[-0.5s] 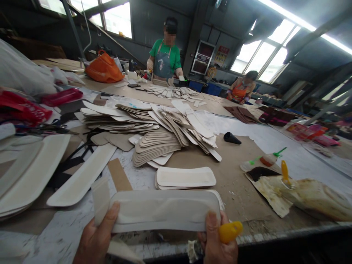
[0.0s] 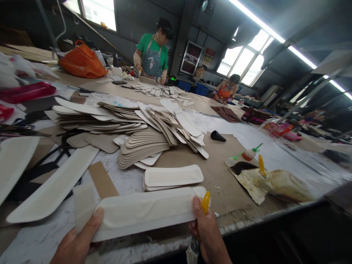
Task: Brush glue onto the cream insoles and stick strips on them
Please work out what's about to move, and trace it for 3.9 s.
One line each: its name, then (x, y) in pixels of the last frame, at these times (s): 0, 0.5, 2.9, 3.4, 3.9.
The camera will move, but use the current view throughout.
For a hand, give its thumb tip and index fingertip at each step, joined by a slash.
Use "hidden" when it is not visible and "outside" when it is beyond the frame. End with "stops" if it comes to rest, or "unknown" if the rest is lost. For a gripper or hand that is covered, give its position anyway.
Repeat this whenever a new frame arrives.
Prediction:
yellow-handled glue brush: (201, 216) (205, 213) (284, 172) (302, 185) (204, 196)
bunch of translucent white strips: (84, 211) (92, 222) hidden hidden (119, 208)
cream insole: (149, 213) (157, 209) hidden hidden (176, 176)
left hand: (102, 208)/(101, 216) (116, 208)/(115, 211) unknown
right hand: (194, 196)/(191, 213) (193, 196)/(196, 208) (276, 166)/(276, 169) (296, 173)/(292, 176) (210, 188)/(205, 191)

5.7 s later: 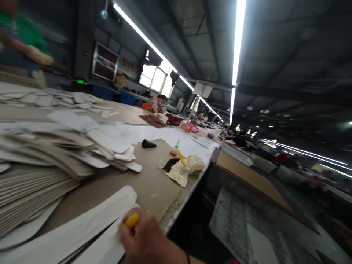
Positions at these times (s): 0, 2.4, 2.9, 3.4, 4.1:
yellow-handled glue brush: (131, 221) outside (102, 258) outside outside
right hand: (125, 225)/(122, 226) outside (73, 257)/outside outside outside

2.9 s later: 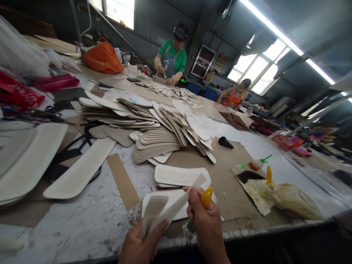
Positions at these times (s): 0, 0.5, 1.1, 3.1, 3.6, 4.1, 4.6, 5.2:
yellow-handled glue brush: (201, 205) (179, 203) (161, 198) (223, 210) (223, 211) (229, 219) (227, 214) (229, 199)
bunch of translucent white strips: (151, 216) (118, 221) (132, 203) (137, 201) (124, 202) (122, 196) (128, 195) (143, 176)
cream insole: (173, 202) (173, 202) (173, 202) (178, 204) (175, 209) (176, 208) (182, 206) (183, 188)
translucent white strip: (179, 202) (185, 229) (183, 219) (177, 204) (173, 208) (175, 207) (181, 206) (183, 188)
left hand: (168, 215)/(156, 238) (136, 216)/(128, 224) (145, 205)/(137, 223) (151, 204)/(134, 227) (143, 206)/(134, 221) (144, 203)/(133, 200) (147, 199)/(143, 208) (159, 178)/(147, 193)
right hand: (191, 190)/(185, 195) (172, 209)/(178, 216) (160, 207)/(165, 208) (211, 192)/(211, 202) (210, 194)/(212, 205) (216, 200)/(217, 216) (216, 198)/(214, 209) (215, 182)/(219, 194)

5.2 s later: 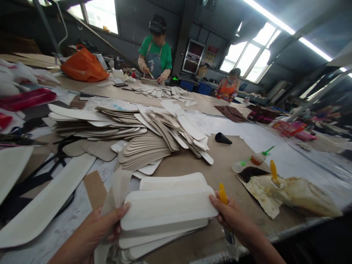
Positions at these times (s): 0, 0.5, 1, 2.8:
yellow-handled glue brush: (226, 213) (226, 197) (164, 228) (188, 236)
bunch of translucent white strips: (114, 202) (112, 209) (114, 227) (110, 240)
cream insole: (169, 207) (175, 189) stops
translucent white strip: (169, 206) (175, 188) stops
left hand: (134, 200)/(122, 222) (125, 212)/(112, 232) (125, 239)/(116, 258) (128, 248)/outside
right hand: (208, 193)/(214, 206) (219, 178)/(214, 189) (157, 221)/(163, 225) (178, 228)/(178, 232)

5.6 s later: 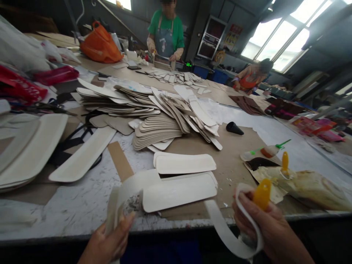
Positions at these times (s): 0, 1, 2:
yellow-handled glue brush: (259, 205) (156, 187) (204, 181)
translucent white strip: (242, 248) (177, 209) (172, 193)
right hand: (233, 196)/(233, 201) (154, 196)/(161, 195) (203, 184)/(207, 186)

